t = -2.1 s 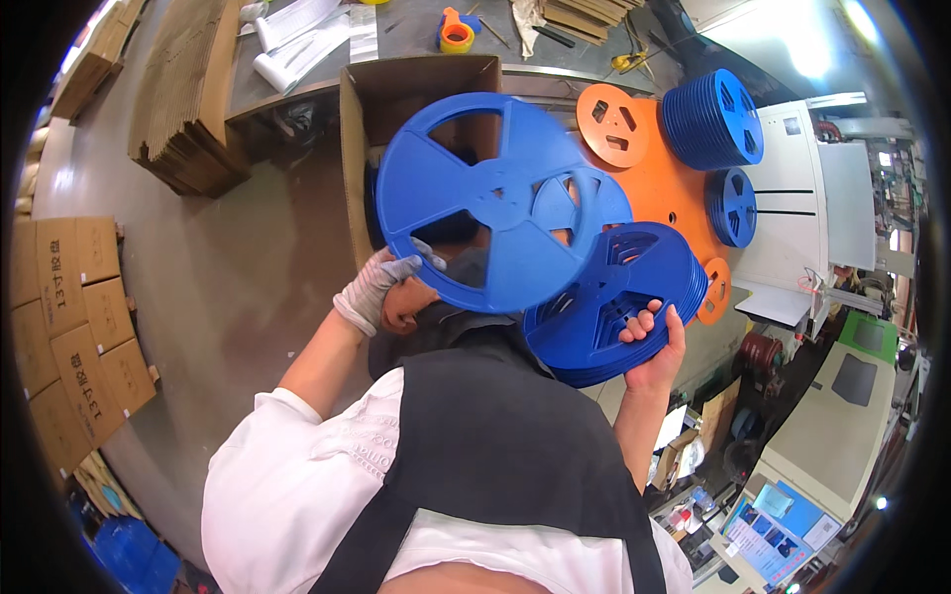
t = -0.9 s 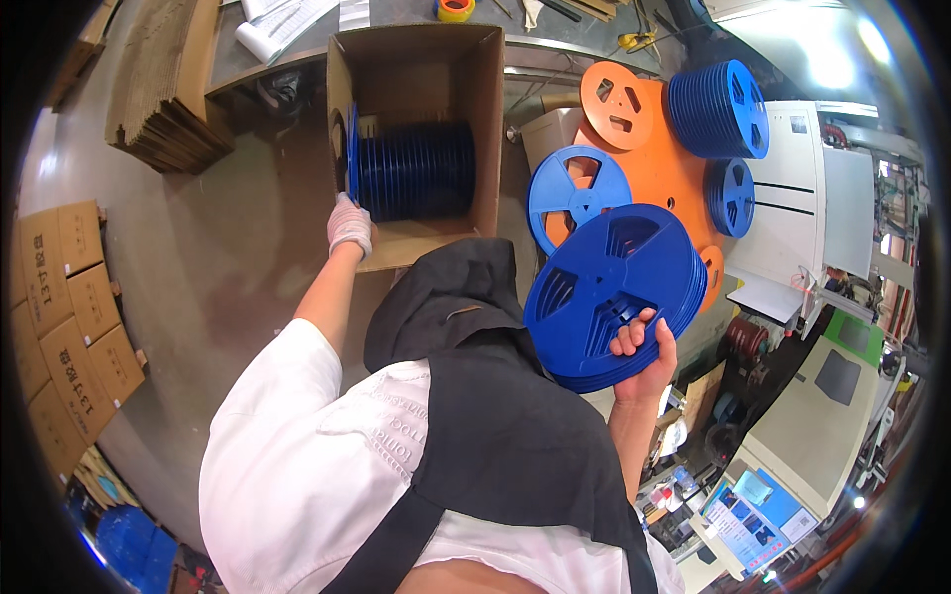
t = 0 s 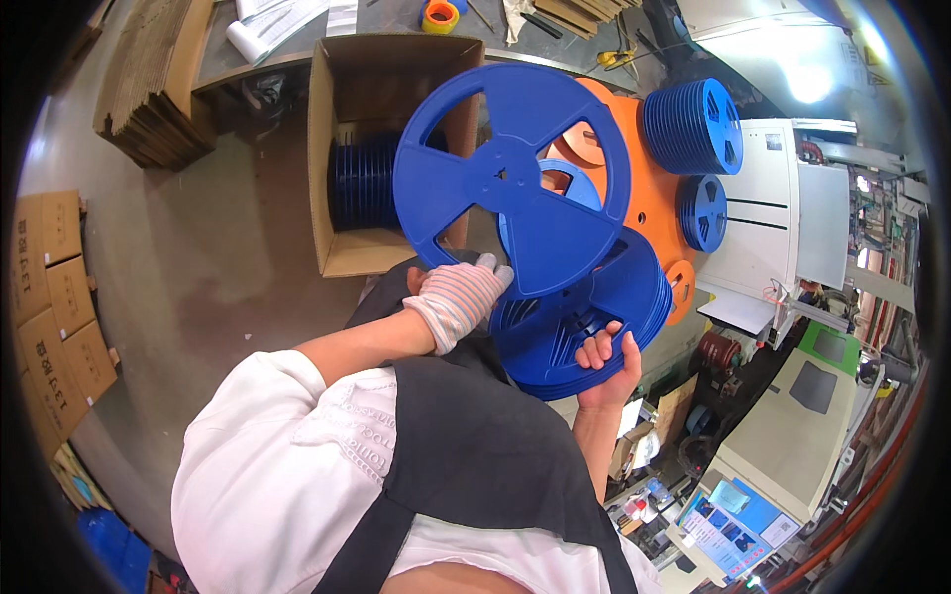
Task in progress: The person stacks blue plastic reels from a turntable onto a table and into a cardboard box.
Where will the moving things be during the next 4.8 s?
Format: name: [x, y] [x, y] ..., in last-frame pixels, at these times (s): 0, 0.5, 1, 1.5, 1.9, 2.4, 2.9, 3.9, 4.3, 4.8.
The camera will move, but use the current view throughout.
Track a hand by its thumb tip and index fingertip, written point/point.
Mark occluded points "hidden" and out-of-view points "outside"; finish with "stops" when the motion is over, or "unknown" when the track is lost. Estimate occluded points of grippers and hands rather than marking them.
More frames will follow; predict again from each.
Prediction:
blue plastic reel: [508, 178] [482, 179] [403, 198] [350, 171] [347, 158] [337, 164] hidden hidden hidden hidden
stack of blue plastic reels: [582, 316] [547, 291] [512, 266] [546, 267] [564, 280] [580, 281] [551, 251] [562, 287] [562, 296] [554, 290]
brown wiping cloth: [418, 279] [399, 275] [370, 306] [383, 261] [369, 235] [364, 233] [396, 137] [544, 282] [556, 291] [609, 278]
left hand: [488, 295]/[493, 279] [466, 283]/[466, 273] [424, 291]/[426, 281] [391, 242]/[371, 216] [370, 216]/[351, 190] [349, 208]/[361, 205] [391, 127]/[386, 106] [533, 323]/[576, 305] [547, 325]/[585, 312] [623, 333]/[661, 319]

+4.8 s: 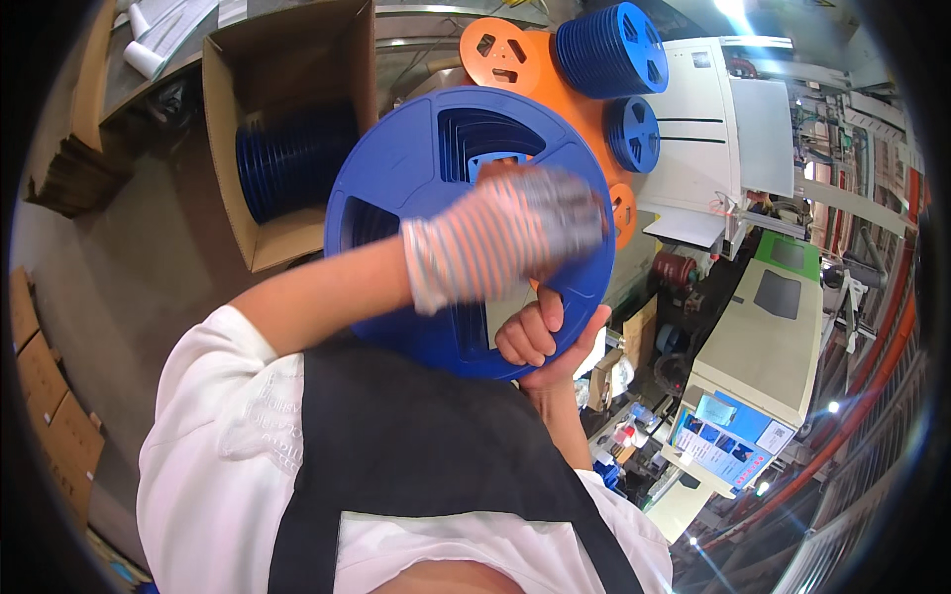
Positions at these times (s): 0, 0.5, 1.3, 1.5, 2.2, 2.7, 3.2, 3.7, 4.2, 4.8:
stack of blue plastic reels: [468, 226] [464, 223] [505, 224] [510, 219] [534, 252] [543, 237] [553, 256] [519, 171] [518, 67] [511, 61]
blue plastic reel: hidden hidden hidden hidden [411, 156] [408, 151] [333, 181] [350, 206] [333, 221] [250, 235]
brown wiping cloth: [523, 200] [533, 209] [374, 258] [380, 262] [321, 276] [305, 276] [299, 295] [328, 311] [336, 328] [313, 321]
left hand: [552, 258]/[592, 236] [558, 285]/[611, 263] [366, 262]/[402, 222] [370, 264]/[412, 232] [328, 230]/[342, 218] [304, 227]/[322, 215] [289, 253]/[293, 238] [319, 274]/[317, 261] [318, 298]/[313, 286] [290, 303]/[280, 290]
right hand: [617, 307]/[559, 322] [613, 300]/[555, 319] [642, 284]/[605, 291] [650, 271]/[615, 276] [606, 243]/[573, 233] [557, 238]/[546, 240] [505, 263]/[516, 266] [464, 222]/[479, 209] [473, 110]/[487, 95] [435, 99]/[448, 72]

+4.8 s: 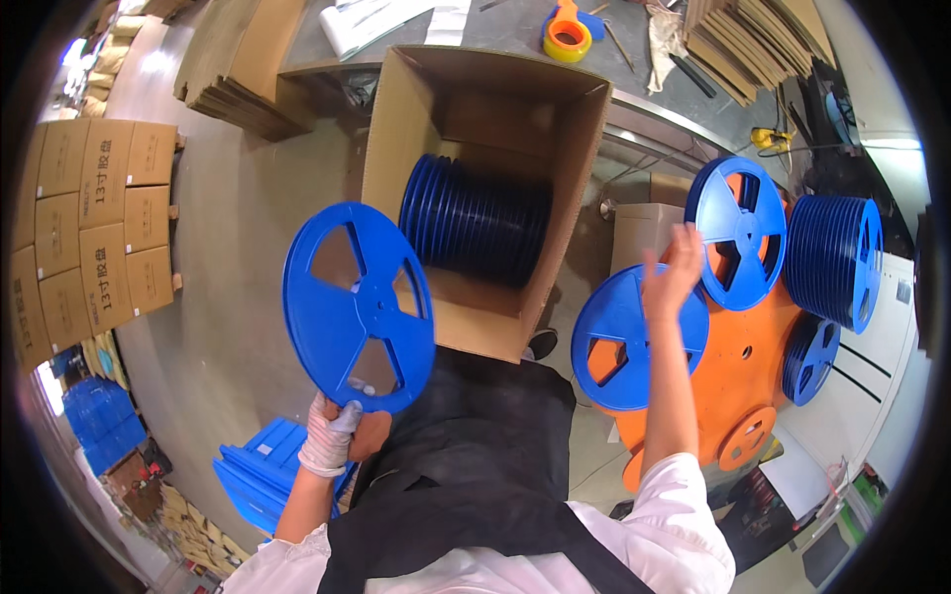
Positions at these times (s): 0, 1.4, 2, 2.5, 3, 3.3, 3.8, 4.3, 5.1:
blue plastic reel: [361, 306] [415, 199] hidden hidden hidden hidden hidden hidden hidden
blue plastic reel: [636, 339] [636, 339] [641, 348] [554, 474] outside outside outside [499, 593] outside
brown wiping cloth: [370, 435] [408, 320] [403, 360] [441, 495] [342, 581] [342, 581] [409, 586] [423, 538] [419, 589]
left hand: [358, 405]/[357, 384] [411, 318]/[404, 291] [420, 351]/[427, 325] [495, 491]/[508, 468] outside/[390, 587] outside outside [468, 564]/[492, 556] outside
right hand: [643, 254]/[672, 231] [466, 312]/[475, 285] [562, 385]/[586, 377] [516, 487]/[511, 479] outside/[463, 593] [445, 593]/[446, 585] [441, 565]/[452, 558] [469, 580]/[482, 563] outside

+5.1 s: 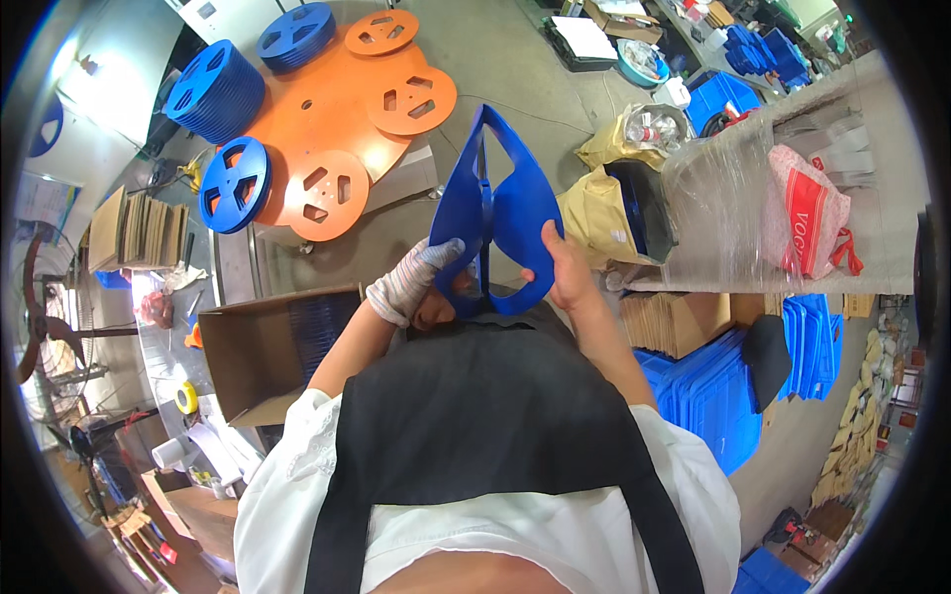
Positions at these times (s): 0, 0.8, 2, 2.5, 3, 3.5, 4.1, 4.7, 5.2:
stack of blue plastic reels: [235, 184] [235, 184] [235, 184] [235, 184] [235, 184] [235, 184] [235, 184] [235, 188] [215, 188]
blue plastic reel: [492, 220] [539, 198] hidden hidden hidden hidden hidden hidden hidden
brown wiping cloth: [434, 309] [490, 278] [436, 320] [387, 396] hidden hidden hidden [434, 383] [398, 376]
left hand: [462, 246]/[473, 251] [509, 251]/[515, 219] [400, 315]/[395, 307] [357, 406]/[357, 404] [352, 407]/[357, 419] [351, 415]/[354, 417] [350, 403]/[354, 411] [411, 386]/[420, 389] [400, 329]/[398, 342]
right hand: [548, 221]/[526, 222] [595, 207]/[581, 206] [507, 192]/[501, 183] [416, 244]/[406, 240] [321, 275]/[318, 255] [311, 295]/[312, 286] [319, 283]/[314, 271] [282, 214]/[258, 198] [241, 199]/[229, 192]

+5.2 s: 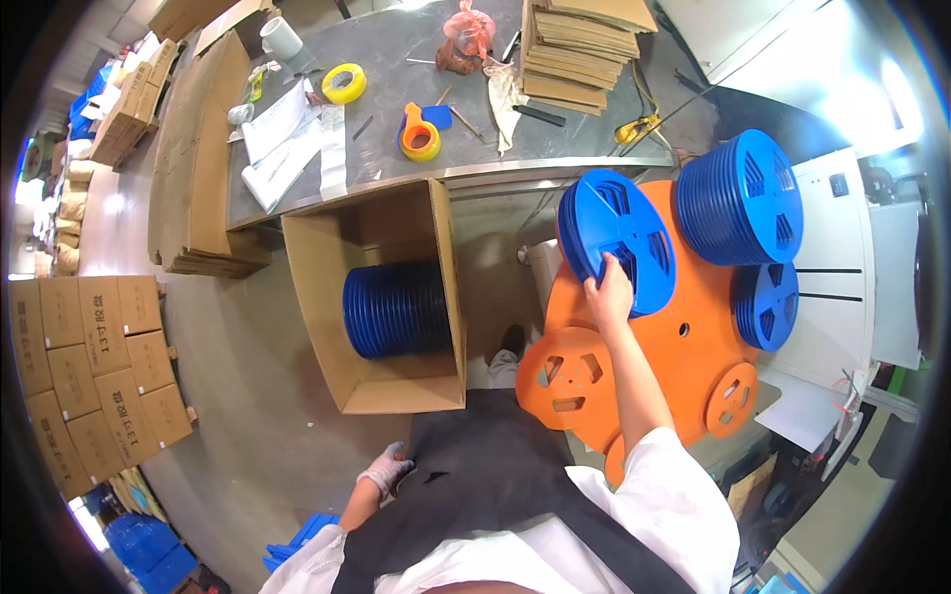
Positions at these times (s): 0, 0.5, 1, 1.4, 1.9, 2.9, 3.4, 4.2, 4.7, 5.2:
stack of blue plastic reels: [618, 242] [506, 323] [416, 370] [411, 386] [451, 360] [534, 381] [548, 400] [573, 406] [558, 392] [540, 396]
brown wiping cloth: [370, 442] [375, 414] [258, 357] [415, 407] [375, 425] [325, 447] [326, 441] [424, 327] [431, 330] [434, 335]
blue plastic reel: hidden hidden hidden hidden hidden [355, 356] [357, 347] [415, 271] stops
left hand: [414, 465]/[403, 443] [369, 399]/[365, 379] [263, 361]/[241, 340] [422, 426]/[432, 412] [348, 429]/[357, 402] [309, 415]/[319, 393] [313, 410]/[318, 388] [412, 299]/[406, 283] [418, 305]/[414, 286] [419, 306]/[415, 289]
right hand: [593, 279]/[607, 256] [634, 369]/[614, 367] [563, 391]/[520, 398] [542, 404]/[507, 412] [588, 384]/[544, 395] [612, 389]/[582, 387] [624, 396]/[602, 386] [623, 424]/[612, 414] [605, 412]/[596, 403] [583, 424]/[576, 414]

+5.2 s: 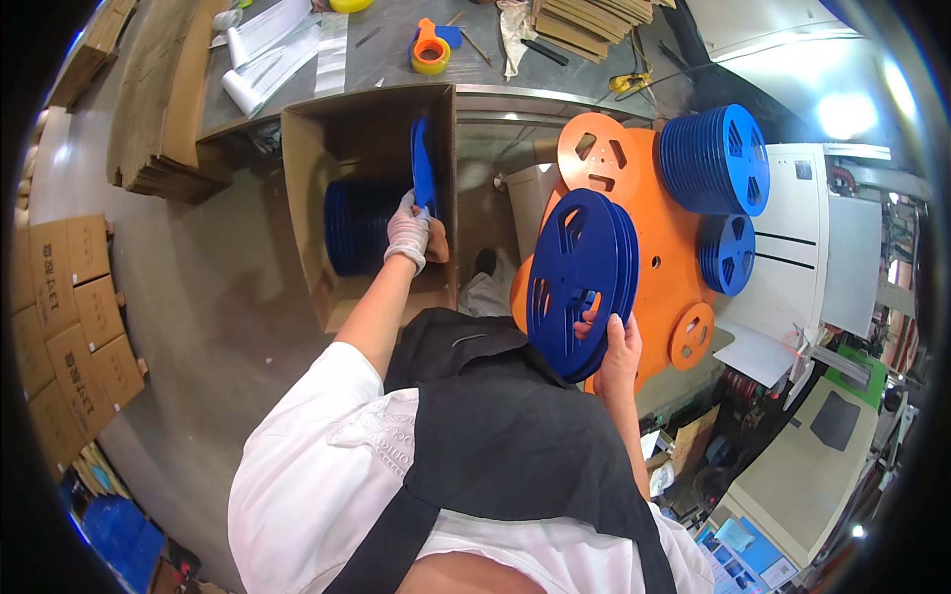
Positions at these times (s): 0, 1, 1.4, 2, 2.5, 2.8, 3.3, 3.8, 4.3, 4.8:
stack of blue plastic reels: [582, 284] [568, 247] [538, 252] [528, 268] [514, 313] [511, 310] [532, 274] [586, 285] [589, 309] [581, 304]
brown wiping cloth: [435, 241] [395, 285] [394, 299] [392, 328] [454, 258] [466, 262] [392, 325] [402, 355] [382, 358] [392, 283]
blue plastic reel: hidden hidden hidden hidden hidden hidden hidden [475, 240] [443, 239] [372, 208]
left hand: [423, 210]/[418, 194] [393, 276]/[394, 237] [417, 297]/[444, 280] [390, 307]/[403, 287] [481, 285]/[486, 276] [475, 279]/[480, 269] [392, 315]/[408, 287] [410, 330]/[415, 308] [373, 318]/[388, 303] [382, 248]/[378, 245]
right hand: [616, 314]/[605, 307] [679, 299]/[656, 276] [662, 294]/[640, 273] [657, 295]/[633, 278] [639, 335]/[606, 322] [642, 336]/[605, 320] [670, 306]/[638, 298] [662, 271]/[621, 254] [648, 305]/[614, 310] [628, 309]/[599, 316]

